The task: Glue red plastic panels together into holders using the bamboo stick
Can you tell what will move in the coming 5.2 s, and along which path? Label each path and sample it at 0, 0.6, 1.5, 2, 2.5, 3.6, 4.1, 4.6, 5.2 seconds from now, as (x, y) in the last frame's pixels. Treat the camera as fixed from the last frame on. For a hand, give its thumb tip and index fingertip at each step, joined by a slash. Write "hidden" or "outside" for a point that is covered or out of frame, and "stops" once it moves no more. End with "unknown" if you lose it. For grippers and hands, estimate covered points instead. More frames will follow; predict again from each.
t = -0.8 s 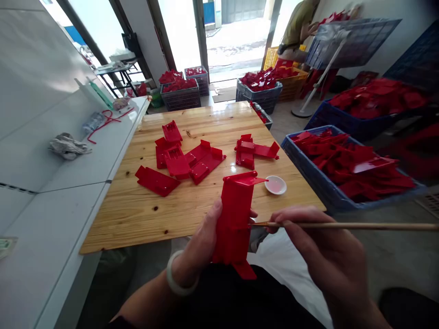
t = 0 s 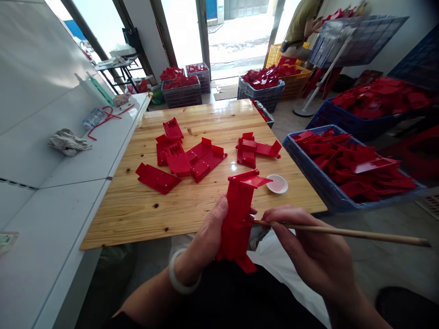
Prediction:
bamboo stick: (341, 232) (331, 218) (339, 208) (333, 208) (327, 207) (322, 218) (332, 232) (326, 240) (321, 235)
red plastic holder: (238, 219) (238, 220) (242, 165) (269, 151) stops
red plastic holder: (178, 161) (178, 161) (178, 161) (180, 165) (179, 163) (234, 220) stops
left hand: (227, 194)/(253, 210) (225, 191)/(255, 210) (241, 142)/(243, 150) (193, 150)/(182, 142) (180, 164)/(189, 156) (235, 199)/(238, 201) (232, 196)/(239, 198) (226, 196)/(248, 210) (224, 199)/(250, 210)
right hand: (271, 226)/(264, 225) (273, 217)/(266, 217) (302, 206)/(293, 204) unknown

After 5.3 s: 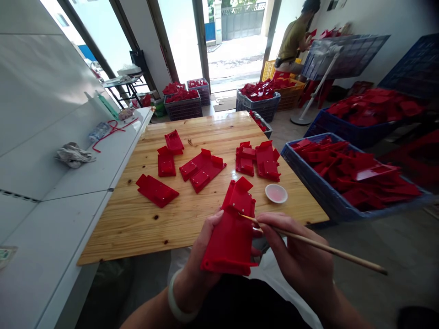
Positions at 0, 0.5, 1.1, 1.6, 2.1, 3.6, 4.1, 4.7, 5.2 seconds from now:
bamboo stick: (313, 243) (308, 239) (302, 192) (297, 190) (299, 189) (334, 222) (325, 265) (325, 248) (322, 229)
red plastic holder: (231, 229) (238, 225) (256, 184) (241, 186) stops
red plastic holder: (207, 173) (207, 173) (207, 173) (207, 173) (205, 172) (223, 215) (227, 215) stops
left hand: (223, 209)/(249, 220) (225, 210)/(248, 215) (242, 183)/(242, 173) (225, 176)/(227, 165) (204, 174)/(199, 175) (205, 213)/(233, 215) (211, 214)/(231, 210) (211, 215)/(230, 207) (209, 209)/(244, 224)
right hand: (262, 228)/(255, 221) (261, 227)/(255, 222) (286, 190)/(286, 195) (286, 189)/(284, 194) (285, 191)/(287, 193) (281, 217)/(273, 212) (267, 239)/(256, 235) (264, 229)/(257, 225) (266, 222)/(257, 218)

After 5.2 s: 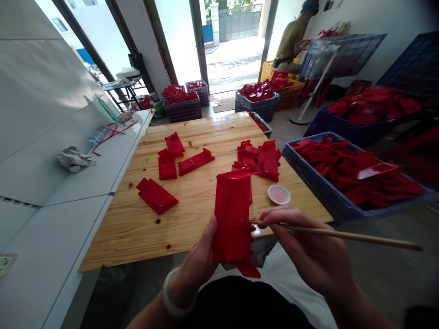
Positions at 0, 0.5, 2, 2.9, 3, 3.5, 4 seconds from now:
bamboo stick: (331, 234) (314, 219) (332, 214) (305, 222) (304, 221) (303, 220) (305, 217)
red plastic holder: (233, 221) (237, 216) (245, 165) stops
red plastic holder: (195, 162) (195, 162) (182, 171) (229, 237) (229, 237) (230, 236) (234, 236)
left hand: (212, 213)/(248, 227) (217, 208)/(250, 221) (190, 166)/(187, 169) (211, 213)/(251, 233) (211, 213)/(252, 230) (213, 212)/(251, 227) (215, 211)/(253, 225)
right hand: (271, 226)/(262, 223) (271, 216)/(263, 215) (306, 211)/(301, 204) (264, 227)/(258, 225) (263, 228)/(257, 226) (266, 226)/(260, 225) (265, 224)/(258, 226)

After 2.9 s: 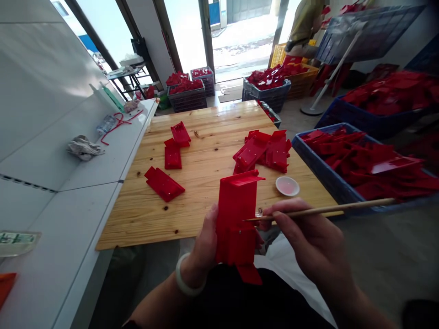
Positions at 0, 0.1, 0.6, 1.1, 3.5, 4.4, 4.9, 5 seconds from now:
bamboo stick: (319, 210) (318, 209) (317, 209) (318, 206) (327, 184) (314, 178) (368, 207) (361, 223)
red plastic holder: (237, 224) (237, 224) (238, 223) (242, 223) (222, 152) stops
red plastic holder: (180, 134) (180, 134) (180, 134) (180, 134) (179, 130) (189, 123) (228, 207) (232, 216)
left hand: (218, 200)/(259, 221) (219, 200)/(259, 218) (221, 199)/(259, 216) (224, 199)/(261, 214) (194, 125)/(186, 124) (182, 123)/(198, 122) (213, 195)/(246, 201) (217, 202)/(246, 207)
right hand: (274, 215)/(268, 212) (273, 216)/(267, 213) (275, 214)/(269, 213) (274, 212)/(268, 213) (313, 182)/(307, 184) (300, 178)/(299, 184) (311, 201)/(305, 196) (297, 211)/(293, 206)

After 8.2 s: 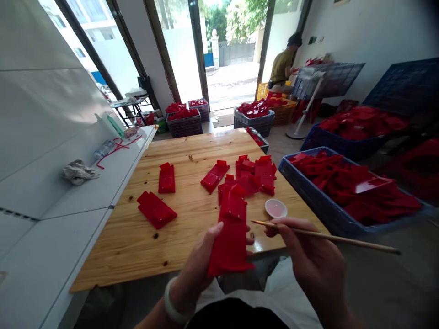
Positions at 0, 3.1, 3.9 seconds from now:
bamboo stick: (326, 237) (339, 216) (307, 224)
red plastic holder: (230, 232) (229, 168) (229, 168)
red plastic holder: (156, 209) hidden (227, 232)
right hand: (279, 224)/(275, 221) (302, 214)/(294, 211) (259, 223)/(256, 223)

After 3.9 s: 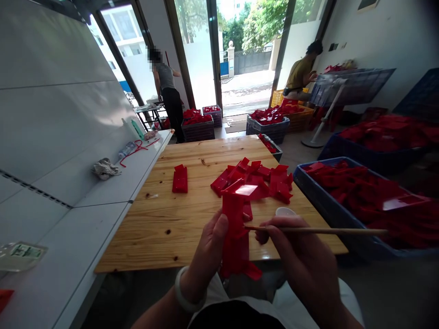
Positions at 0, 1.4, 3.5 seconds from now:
bamboo stick: (316, 230) (306, 219) (341, 217)
red plastic holder: (236, 232) (242, 231) (284, 182)
left hand: (226, 210)/(245, 215) (233, 212)/(248, 216) (186, 170)/(189, 168)
right hand: (268, 226)/(265, 226) (270, 222)/(269, 223) (317, 211)/(315, 215)

